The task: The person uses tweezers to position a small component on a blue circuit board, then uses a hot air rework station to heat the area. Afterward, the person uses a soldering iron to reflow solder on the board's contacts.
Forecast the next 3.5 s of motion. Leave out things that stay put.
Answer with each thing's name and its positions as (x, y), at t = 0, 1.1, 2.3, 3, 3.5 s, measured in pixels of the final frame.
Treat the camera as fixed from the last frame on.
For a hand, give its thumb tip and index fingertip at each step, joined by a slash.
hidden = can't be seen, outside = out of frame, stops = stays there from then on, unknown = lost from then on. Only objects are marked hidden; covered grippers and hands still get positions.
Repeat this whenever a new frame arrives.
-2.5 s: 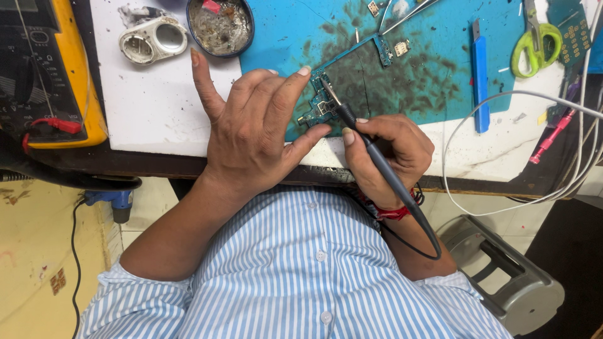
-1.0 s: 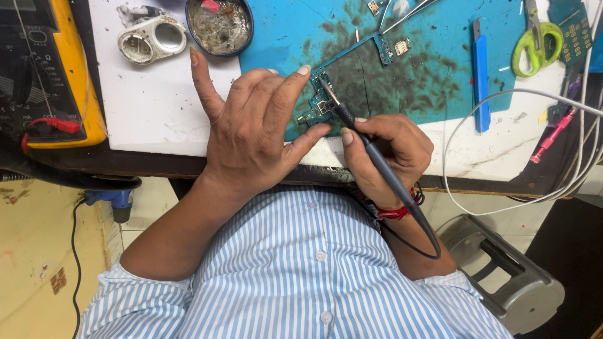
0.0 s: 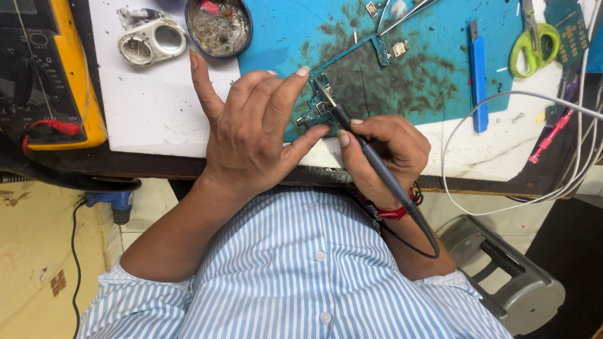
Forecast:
dark grey soldering iron: (371, 156) (400, 158) (393, 157) (387, 153) (386, 152)
blue circuit board: (318, 99) (321, 97) (311, 80) (306, 84) (306, 85)
left hand: (324, 132)/(296, 75) (324, 131)/(296, 75) (280, 109)/(297, 69) (301, 112)/(302, 91) (305, 112)/(300, 107)
right hand: (344, 132)/(356, 123) (375, 119)/(383, 116) (365, 131)/(379, 121) (357, 130)/(369, 122) (355, 128)/(368, 121)

